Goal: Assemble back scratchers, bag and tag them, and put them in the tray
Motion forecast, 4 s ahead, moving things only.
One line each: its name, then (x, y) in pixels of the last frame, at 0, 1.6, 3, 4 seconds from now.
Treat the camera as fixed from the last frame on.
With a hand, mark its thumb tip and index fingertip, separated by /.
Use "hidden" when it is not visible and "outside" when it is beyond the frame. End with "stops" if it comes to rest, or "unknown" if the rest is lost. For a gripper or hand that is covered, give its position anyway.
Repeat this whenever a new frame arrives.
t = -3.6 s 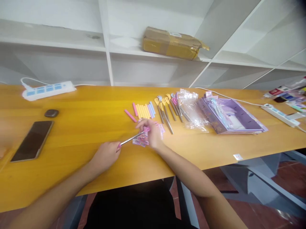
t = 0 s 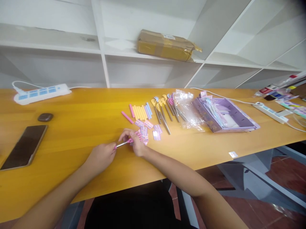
pink telescopic back scratcher: (122, 144) (182, 134) (167, 130) (127, 144)
left hand: (113, 148)/(112, 154) (114, 149)/(114, 155) (111, 149)/(111, 154) (124, 155)/(114, 156)

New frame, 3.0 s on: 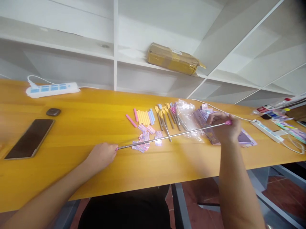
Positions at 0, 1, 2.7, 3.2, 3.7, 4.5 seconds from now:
pink telescopic back scratcher: (170, 137) (130, 146) (120, 138) (120, 136) (123, 135) (145, 120)
clear plastic bag: hidden hidden (190, 122) (202, 87) (122, 111) (89, 133)
left hand: (114, 149)/(113, 155) (126, 157)/(117, 156) (127, 151)/(112, 151) (125, 146)/(120, 141) (121, 145)/(126, 145) (123, 140)/(123, 143)
right hand: (227, 113)/(211, 117) (136, 135)/(125, 147) (197, 121)/(201, 122) (201, 100)/(199, 100) (140, 130)/(140, 132) (147, 117)/(140, 121)

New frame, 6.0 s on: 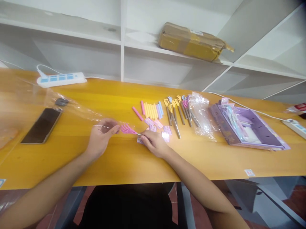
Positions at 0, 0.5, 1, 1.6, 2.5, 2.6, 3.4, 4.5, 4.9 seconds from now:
pink telescopic back scratcher: (138, 134) (139, 133) (138, 135) (136, 136) (121, 126) (119, 127) (117, 126) (111, 118) (115, 120)
clear plastic bag: (74, 109) (81, 110) (86, 111) (98, 112) (85, 104) (92, 113) (98, 112) (106, 112) (110, 114)
left hand: (119, 126)/(116, 124) (116, 122)/(114, 121) (120, 126)/(117, 123) (129, 136)/(127, 132) (119, 125)/(116, 124) (126, 131)/(124, 129) (125, 130)/(123, 128) (128, 134)/(127, 135) (130, 139)/(129, 137)
right hand: (142, 137)/(140, 140) (142, 135)/(142, 142) (141, 137)/(141, 143) (139, 138)/(138, 140) (140, 137)/(140, 141) (139, 139)/(138, 142) (139, 142)/(138, 144) (137, 149)/(138, 145) (140, 144)/(138, 140)

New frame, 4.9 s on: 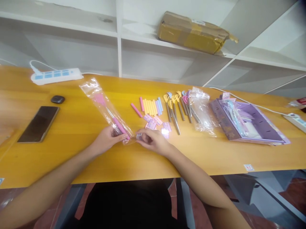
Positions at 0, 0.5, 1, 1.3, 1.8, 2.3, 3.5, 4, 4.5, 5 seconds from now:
pink telescopic back scratcher: (112, 118) (122, 122) (124, 126) (122, 126) (122, 126) (121, 126) (122, 127) (125, 124) (127, 123) (140, 150)
clear plastic bag: (107, 111) (118, 115) (119, 118) (118, 119) (118, 119) (116, 120) (116, 119) (122, 116) (124, 114) (141, 146)
left hand: (129, 136)/(128, 135) (130, 137)/(132, 139) (130, 140)/(135, 138) (133, 146)/(136, 142) (134, 149)/(135, 144) (133, 147)/(135, 143) (135, 149)/(136, 145) (133, 146)/(132, 143) (132, 145)/(127, 141) (138, 167)/(136, 162)
right hand: (138, 141)/(136, 137) (137, 144)/(135, 144) (137, 144)/(138, 144) (138, 143)/(139, 144) (137, 144)/(140, 145) (138, 142)/(140, 144) (135, 145)/(139, 148) (137, 145)/(141, 148) (138, 146)/(140, 149) (141, 135)/(142, 138)

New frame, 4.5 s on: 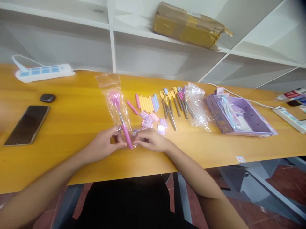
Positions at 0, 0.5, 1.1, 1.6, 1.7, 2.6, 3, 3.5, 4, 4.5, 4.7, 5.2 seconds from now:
pink telescopic back scratcher: (122, 122) (137, 148) (129, 169) (128, 169) (129, 169) (128, 178) (130, 177) stops
clear plastic bag: (119, 112) (137, 144) (130, 165) (128, 164) (128, 164) (128, 172) (130, 172) (131, 172) stops
small pink paper tag: (154, 117) (154, 117) (154, 117) (154, 117) (154, 117) (133, 125) (133, 126) (135, 128) (134, 129) (131, 132) stops
left hand: (127, 143)/(123, 140) (134, 165)/(133, 160) (124, 136)/(126, 131) (122, 132)/(122, 126) (122, 132)/(122, 127) (121, 130)/(123, 130) (118, 132)/(126, 128) (119, 134)/(128, 130) (120, 135)/(129, 128) stops
right hand: (134, 144)/(137, 146) (136, 133)/(138, 136) (127, 162)/(131, 160) (154, 116)/(156, 114) (153, 118)/(156, 115) (139, 129)/(138, 129) (141, 129)/(136, 129) (139, 129)/(142, 126) (138, 131)/(140, 127) (139, 131)/(136, 128) stops

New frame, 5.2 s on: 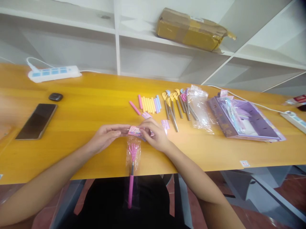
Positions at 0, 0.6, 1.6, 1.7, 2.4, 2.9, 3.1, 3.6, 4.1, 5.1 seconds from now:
small pink paper tag: (134, 131) (133, 133) (133, 136) (133, 136) (133, 138) (132, 138) (133, 137) (133, 137) (132, 138) (128, 142)
left hand: (123, 133)/(131, 128) (124, 133)/(131, 127) (125, 134)/(131, 128) (125, 134)/(131, 128) (125, 134)/(130, 128) (125, 134)/(131, 128) (125, 134)/(130, 128) (126, 135)/(131, 125) (132, 141)/(134, 138) (130, 138)/(131, 143)
right hand: (142, 130)/(138, 129) (141, 132)/(135, 132) (141, 136)/(134, 135) (141, 136)/(134, 135) (141, 136)/(134, 136) (141, 135)/(135, 135) (141, 129)/(140, 125) (140, 130)/(142, 133) (139, 136)/(139, 139) (137, 143)/(134, 144)

